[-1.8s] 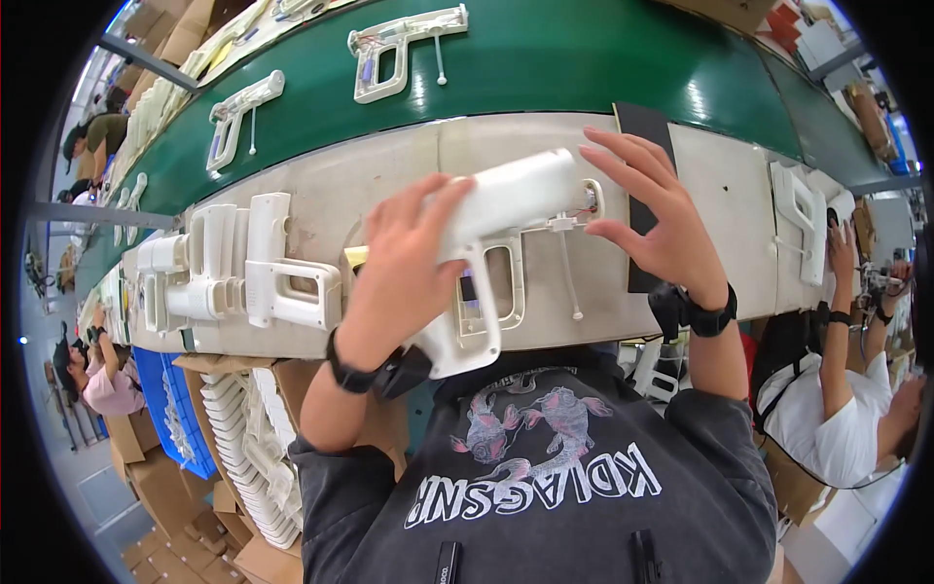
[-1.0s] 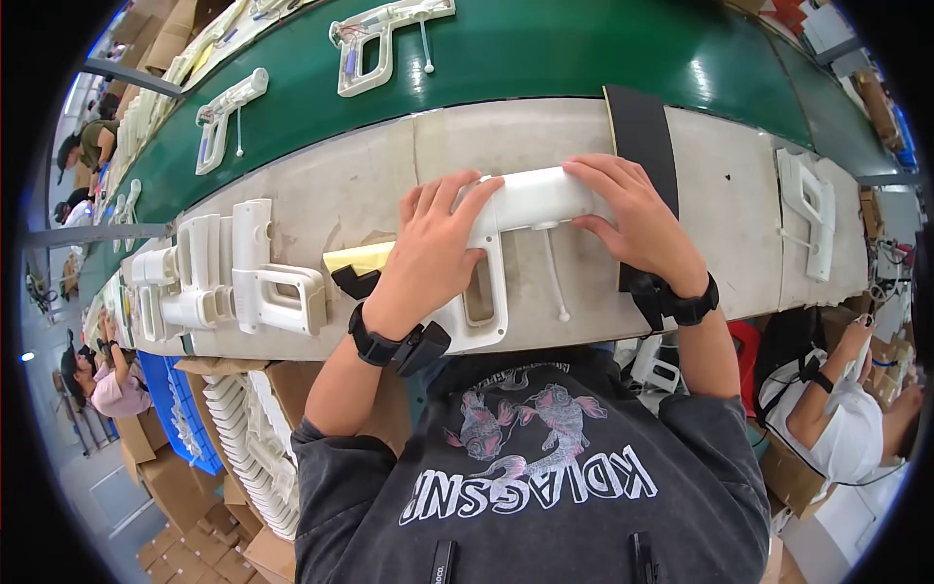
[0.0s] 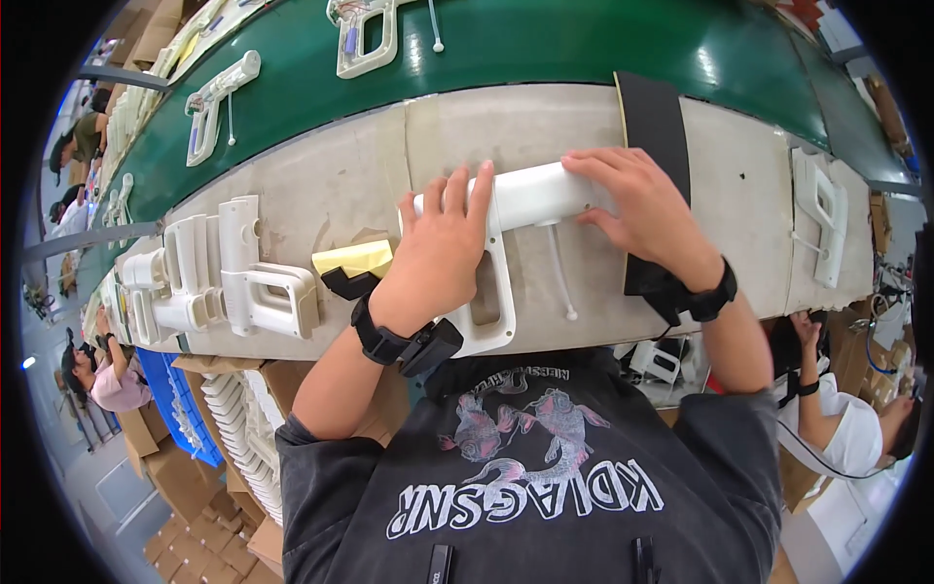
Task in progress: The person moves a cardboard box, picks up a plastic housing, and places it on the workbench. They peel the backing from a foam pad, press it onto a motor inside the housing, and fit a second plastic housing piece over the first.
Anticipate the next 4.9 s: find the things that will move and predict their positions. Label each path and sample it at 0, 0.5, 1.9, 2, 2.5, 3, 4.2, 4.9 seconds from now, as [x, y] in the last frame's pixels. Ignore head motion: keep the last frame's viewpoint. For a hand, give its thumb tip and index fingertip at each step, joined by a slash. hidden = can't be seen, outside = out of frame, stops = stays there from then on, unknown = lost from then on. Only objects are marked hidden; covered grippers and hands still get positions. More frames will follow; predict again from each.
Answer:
white housing cover: [505, 216] [504, 201] [832, 221] [832, 203] [839, 205] [844, 220] hidden hidden
white housing with motor: [382, 18] [382, 18] [382, 18] outside outside [515, 146] [500, 224] [500, 224]
yellow backing sheet with foam pads: [350, 263] [350, 263] [350, 263] [350, 263] [350, 263] [350, 263] [364, 268] [397, 283]
left hand: [455, 247]/[482, 166] [457, 236]/[481, 158] [426, 40]/[367, 24] [421, 34]/[349, 27] [426, 39]/[356, 20] [483, 202]/[419, 136] [386, 282]/[332, 267] [410, 309]/[364, 266]
right hand: [593, 214]/[570, 159] [591, 202]/[550, 154] [843, 271]/[835, 256] [850, 265]/[841, 251] [844, 252]/[828, 256] [854, 246]/[844, 238] [611, 202]/[618, 168] [470, 309]/[451, 287]

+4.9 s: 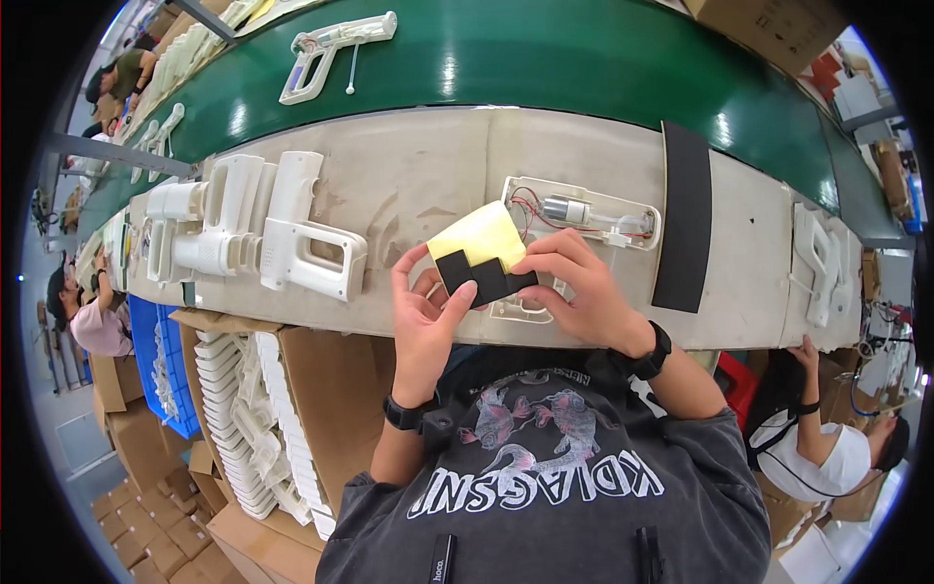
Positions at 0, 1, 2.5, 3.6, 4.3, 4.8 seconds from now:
yellow backing sheet with foam pads: [479, 253] [445, 237] [449, 230] [449, 230] [449, 235] [438, 239]
black foam pad: [520, 279] [612, 189] [665, 231] [657, 245] [564, 208] [558, 206]
left hand: [472, 286]/[427, 243] [440, 260]/[404, 231] [558, 229]/[575, 205] [560, 222]/[570, 203] [448, 257]/[412, 222] [449, 265]/[385, 237]
right hand: [525, 296]/[520, 269] [611, 202]/[613, 173] [658, 244]/[665, 221] [651, 257]/[657, 237] [566, 223]/[561, 196] [572, 227]/[569, 197]

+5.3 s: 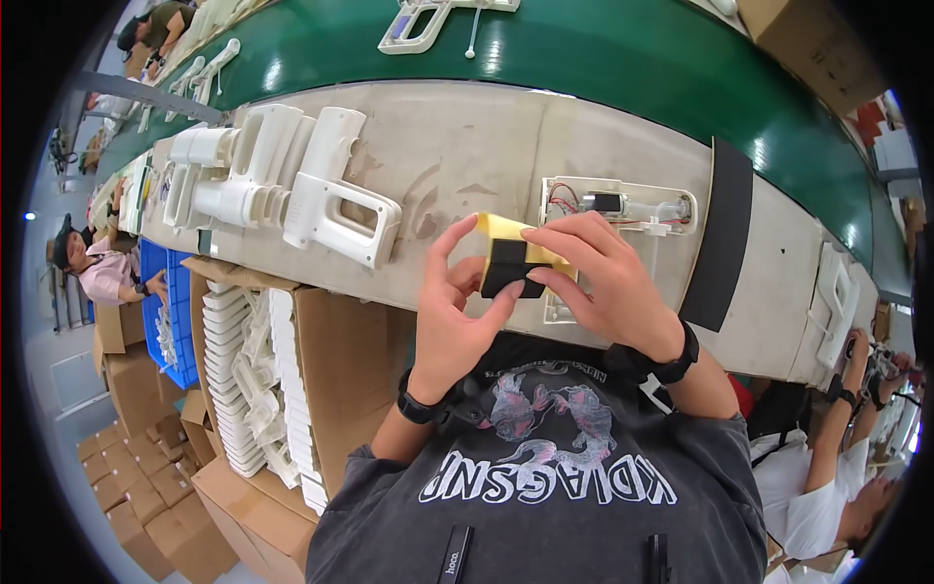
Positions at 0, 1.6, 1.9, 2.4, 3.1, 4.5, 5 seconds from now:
white housing cover: [333, 193] [333, 193] [332, 181] [497, 158] [609, 221] [599, 220] [597, 222]
yellow backing sheet with foam pads: [514, 254] [486, 196] stops
black foam pad: [534, 279] [565, 276] [565, 276] [565, 276] hidden hidden hidden
left hand: [513, 288]/[464, 216] [372, 239]/[326, 214] [409, 228]/[383, 217] [497, 307]/[504, 285] [584, 229]/[572, 161] [571, 226]/[575, 171] [567, 230]/[571, 172]
right hand: [544, 277]/[530, 242] [619, 259]/[598, 247] [616, 285]/[599, 267] [686, 208]/[695, 150] [682, 234]/[688, 176] [670, 241]/[674, 186] [667, 221]/[667, 176]

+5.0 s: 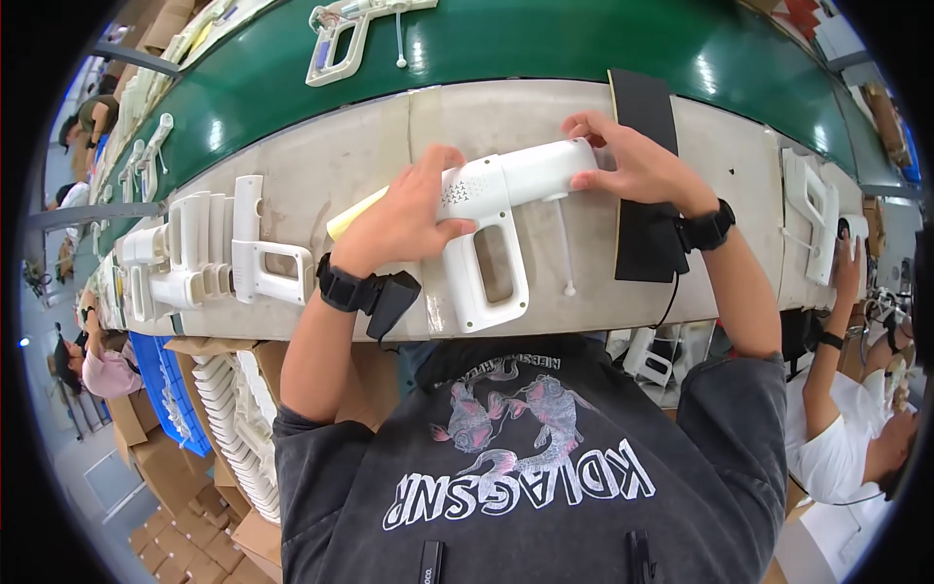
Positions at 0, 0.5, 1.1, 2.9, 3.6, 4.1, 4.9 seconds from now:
white housing cover: [501, 204] [543, 268] [613, 280] hidden hidden hidden hidden
white housing with motor: [356, 25] [356, 25] [356, 25] [356, 25] [420, 8] [427, 71] [468, 209]
yellow backing sheet with foam pads: [350, 218] [350, 218] [350, 218] [425, 221] [404, 277] [404, 290] [383, 297]
left hand: [467, 224]/[456, 164] [495, 331]/[477, 243] [513, 310]/[505, 239] [414, 247]/[400, 216] [392, 300]/[368, 289] [380, 308]/[364, 297] [345, 301]/[343, 279]
right hand: [577, 180]/[567, 131] [633, 276]/[621, 177] [715, 268]/[706, 222] [566, 237]/[551, 217] [400, 64]/[406, 53] [451, 183]/[456, 168] [506, 283]/[501, 257]

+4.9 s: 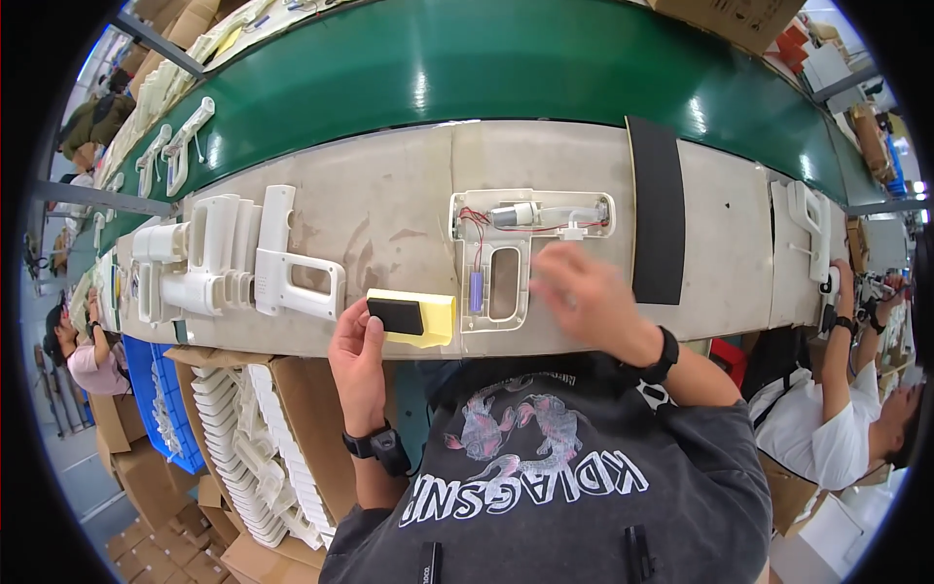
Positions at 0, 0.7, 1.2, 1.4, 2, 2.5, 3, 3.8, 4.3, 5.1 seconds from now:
white housing with motor: [518, 238] [518, 238] [518, 238] [518, 238] [518, 238] [518, 238] [518, 238] [533, 238] stops
yellow backing sheet with foam pads: [410, 317] [459, 269] [441, 294] [435, 297] [425, 300] [417, 287] [413, 271] [406, 259] stops
black foam pad: hidden hidden [474, 294] [473, 300] [530, 217] [554, 188] [577, 192] [564, 199] stops
black foam pad: hidden hidden hidden hidden [440, 322] [426, 308] hidden hidden hidden hidden
left hand: [376, 318]/[372, 297] [435, 306]/[428, 297] [460, 317]/[450, 290] [463, 327]/[450, 300] [431, 328]/[417, 300] [411, 307]/[401, 285] [465, 267]/[453, 234] [506, 222]/[507, 206] [508, 227]/[505, 208] [507, 226]/[517, 209]
right hand: [534, 305]/[531, 281] [524, 296]/[505, 269] [486, 309]/[467, 272] [485, 321]/[471, 287] [531, 246]/[534, 215] [562, 201]/[559, 178] [573, 213]/[580, 190] [566, 216]/[578, 193] stops

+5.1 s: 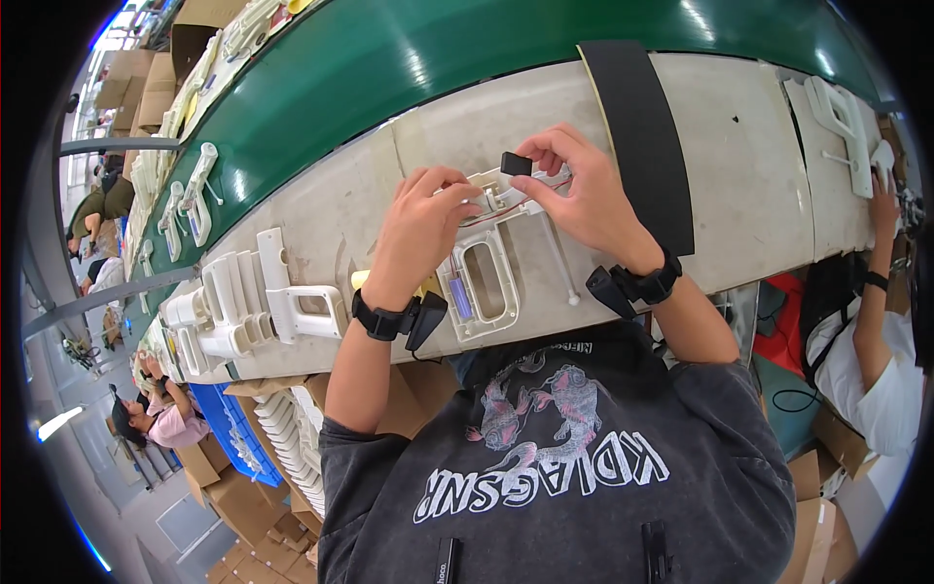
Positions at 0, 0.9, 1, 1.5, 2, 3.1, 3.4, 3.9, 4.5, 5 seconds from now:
white housing with motor: [490, 225] [450, 249] [450, 249] [450, 249] [450, 249] [450, 249] [450, 249] [450, 249] hidden hidden
white housing cover: [287, 291] [287, 291] [287, 291] [287, 291] [287, 291] [311, 279] [314, 289] [464, 250] [485, 223] [480, 223]
yellow backing sheet with foam pads: [360, 279] [389, 282] [371, 289] [372, 330] [369, 303] [345, 299] stops
black foam pad: [515, 164] [476, 205] [467, 210] [472, 205] [472, 205] [472, 205] [472, 205] hidden hidden hidden
black foam pad: hidden [415, 288] [403, 287] [430, 294] [468, 293] [466, 294] [466, 294] hidden hidden hidden
left hand: [472, 209]/[476, 190] [406, 300]/[356, 286] [394, 306]/[352, 292] [399, 325]/[360, 296] [386, 292]/[358, 276] [313, 296]/[274, 284] [316, 309]/[277, 297] [441, 275]/[416, 203] [466, 249]/[451, 187] [462, 251]/[446, 188]
right hand: [520, 183]/[525, 156] [489, 217]/[472, 196] [484, 229]/[465, 207] [453, 304]/[423, 285] [506, 287]/[464, 294] [531, 255]/[497, 260] [548, 224]/[510, 226] [567, 208]/[518, 137] [579, 197]/[544, 143] [581, 202]/[547, 145]

